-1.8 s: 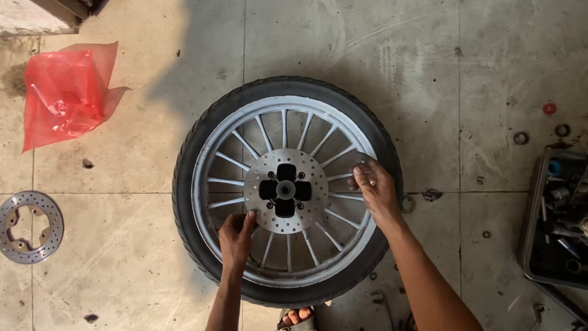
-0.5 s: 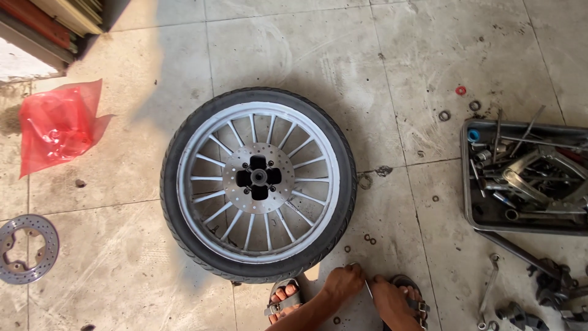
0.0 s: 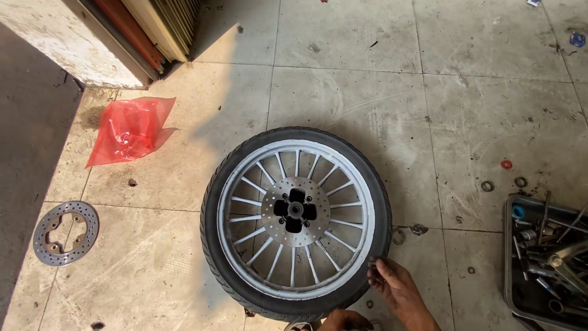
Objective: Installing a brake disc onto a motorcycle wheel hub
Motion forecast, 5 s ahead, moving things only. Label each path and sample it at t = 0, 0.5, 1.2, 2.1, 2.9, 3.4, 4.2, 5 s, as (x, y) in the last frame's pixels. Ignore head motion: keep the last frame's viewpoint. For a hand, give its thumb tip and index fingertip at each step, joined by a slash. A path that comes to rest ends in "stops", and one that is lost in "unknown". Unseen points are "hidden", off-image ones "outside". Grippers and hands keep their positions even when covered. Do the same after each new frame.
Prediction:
small dark bolt: hidden hidden hidden hidden hidden hidden (329, 236) (301, 226)
left hand: outside/(368, 330) (279, 229)/(278, 222) (279, 226)/(279, 222) (279, 229)/(282, 225) (274, 226)/(276, 221) (277, 227)/(279, 224) (279, 225)/(280, 221) (274, 225)/(272, 232)
right hand: (380, 264)/(371, 263) (312, 206)/(311, 199) (314, 204)/(314, 203) (305, 203)/(319, 199) (309, 207)/(320, 202) (327, 226)/(332, 240) (334, 230)/(337, 225) (303, 229)/(305, 223)

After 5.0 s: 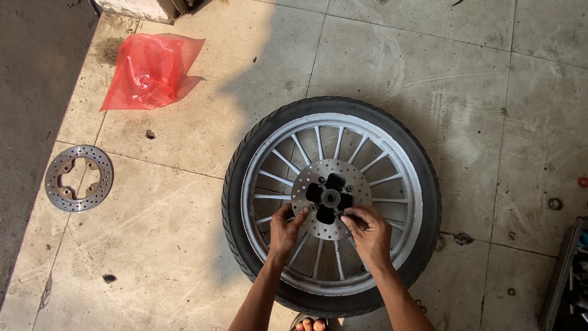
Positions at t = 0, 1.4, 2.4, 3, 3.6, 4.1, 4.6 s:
L-shaped metal hex key: hidden hidden outside (437, 285) (349, 174) (329, 176) (341, 177)
left hand: (309, 207)/(303, 212) (311, 209)/(303, 216) (316, 194)/(314, 185) (323, 195)/(324, 186) (323, 193)/(318, 181) (323, 195)/(318, 179) (314, 193)/(301, 176)
right hand: (341, 217)/(345, 211) (335, 219)/(349, 218) (399, 328)/(409, 328) (443, 282)/(441, 280) (344, 174)/(343, 173) (325, 181)/(326, 178) (328, 180)/(332, 173)

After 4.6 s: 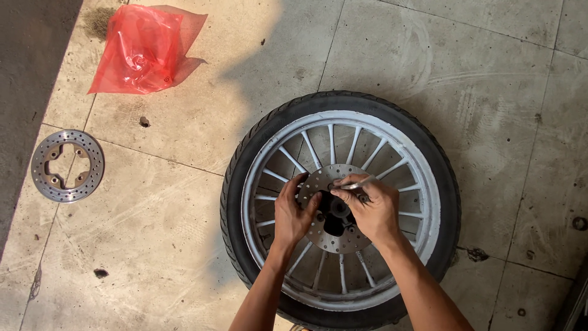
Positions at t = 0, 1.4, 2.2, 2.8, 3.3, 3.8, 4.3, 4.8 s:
L-shaped metal hex key: (352, 186) (342, 185) (353, 187) (347, 192) (347, 188) (337, 195) (335, 199) (340, 207)
left hand: (321, 195)/(307, 174) (314, 208)/(308, 199) (314, 207)/(308, 199) (311, 206)/(306, 200) (308, 207)/(304, 201) (310, 206)/(306, 200) (308, 202)/(303, 194) (313, 215)/(301, 199)
right hand: (337, 187)/(342, 180) (336, 188)/(338, 182) (331, 188)/(338, 183) (333, 189)/(334, 189) (363, 203)/(331, 176) (335, 206)/(329, 188) (332, 191)/(319, 187) (337, 207)/(328, 205)

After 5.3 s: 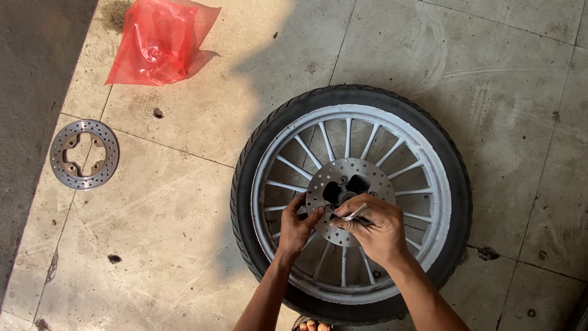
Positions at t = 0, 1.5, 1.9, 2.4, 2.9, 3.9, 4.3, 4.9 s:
L-shaped metal hex key: (352, 215) (347, 218) (347, 213) (355, 206) (333, 222) (344, 207) (334, 220) (330, 216)
left hand: (324, 209)/(313, 194) (322, 206)/(314, 195) (322, 206)/(313, 195) (324, 209)/(302, 181) (329, 213)/(329, 206) (330, 213)/(325, 200) stops
right hand: (334, 219)/(339, 215) (329, 215)/(331, 209) (328, 215)/(338, 210) (356, 218)/(341, 198) (342, 222)/(323, 217) (352, 192)/(334, 179) (331, 232)/(332, 221) (322, 193)/(318, 211)

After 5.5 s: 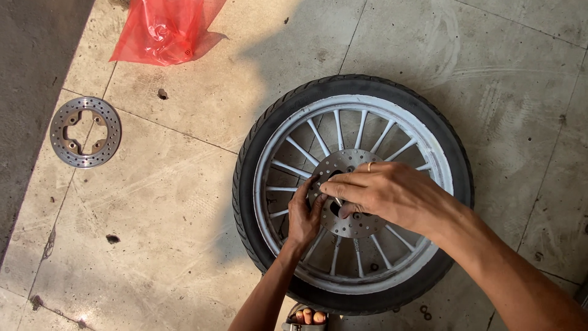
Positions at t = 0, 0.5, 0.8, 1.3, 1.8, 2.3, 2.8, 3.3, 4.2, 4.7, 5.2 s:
L-shaped metal hex key: (336, 200) (346, 196) (357, 197) (346, 202) (331, 190) (346, 198) (351, 194) (368, 209) (374, 240) (333, 264) (375, 239)
left hand: (326, 195)/(317, 175) (331, 208)/(308, 188) (330, 208)/(307, 188) (326, 201)/(307, 184) (327, 202)/(313, 183) (337, 200)/(336, 184) (335, 198)/(336, 184) (335, 196)/(336, 183) (354, 226)/(351, 213) (354, 232)/(352, 213) (353, 232)/(349, 204)
right hand: (340, 210)/(327, 188) (334, 204)/(365, 196) (351, 179)/(360, 202) (346, 211)/(336, 199) (344, 167)/(334, 176) (364, 200)/(357, 179) (342, 199)/(365, 198) (369, 209)/(371, 228) (383, 236)/(363, 237) (353, 252)/(351, 240) (357, 237)/(369, 227)

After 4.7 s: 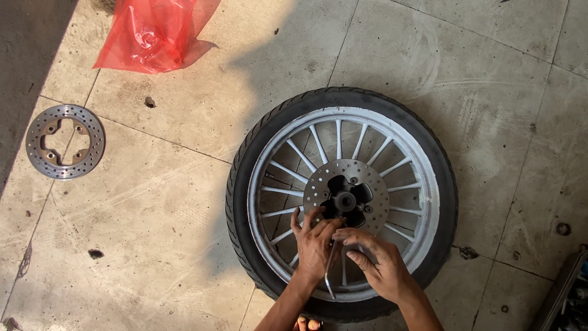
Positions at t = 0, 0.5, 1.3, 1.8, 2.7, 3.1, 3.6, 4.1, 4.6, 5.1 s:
L-shaped metal hex key: (328, 268) (366, 242) (363, 230) (354, 228) (366, 228) (365, 234) (366, 232) (345, 231) (338, 220) hidden
left hand: (345, 237)/(343, 218) (344, 237)/(340, 210) (345, 233)/(340, 207) (339, 227)/(336, 201) (337, 241)/(340, 209) (339, 240)/(342, 210) (333, 238)/(340, 210) (334, 240)/(300, 197) (331, 238)/(305, 196) (326, 238)/(311, 193)
right hand: (347, 256)/(344, 244) (349, 241)/(361, 231) (347, 232)/(359, 220) (341, 224)/(346, 220) (373, 216)/(356, 209) (351, 235)/(350, 227) (376, 220)/(356, 208) (343, 234)/(342, 228) (342, 222)/(329, 216) (350, 224)/(351, 222)

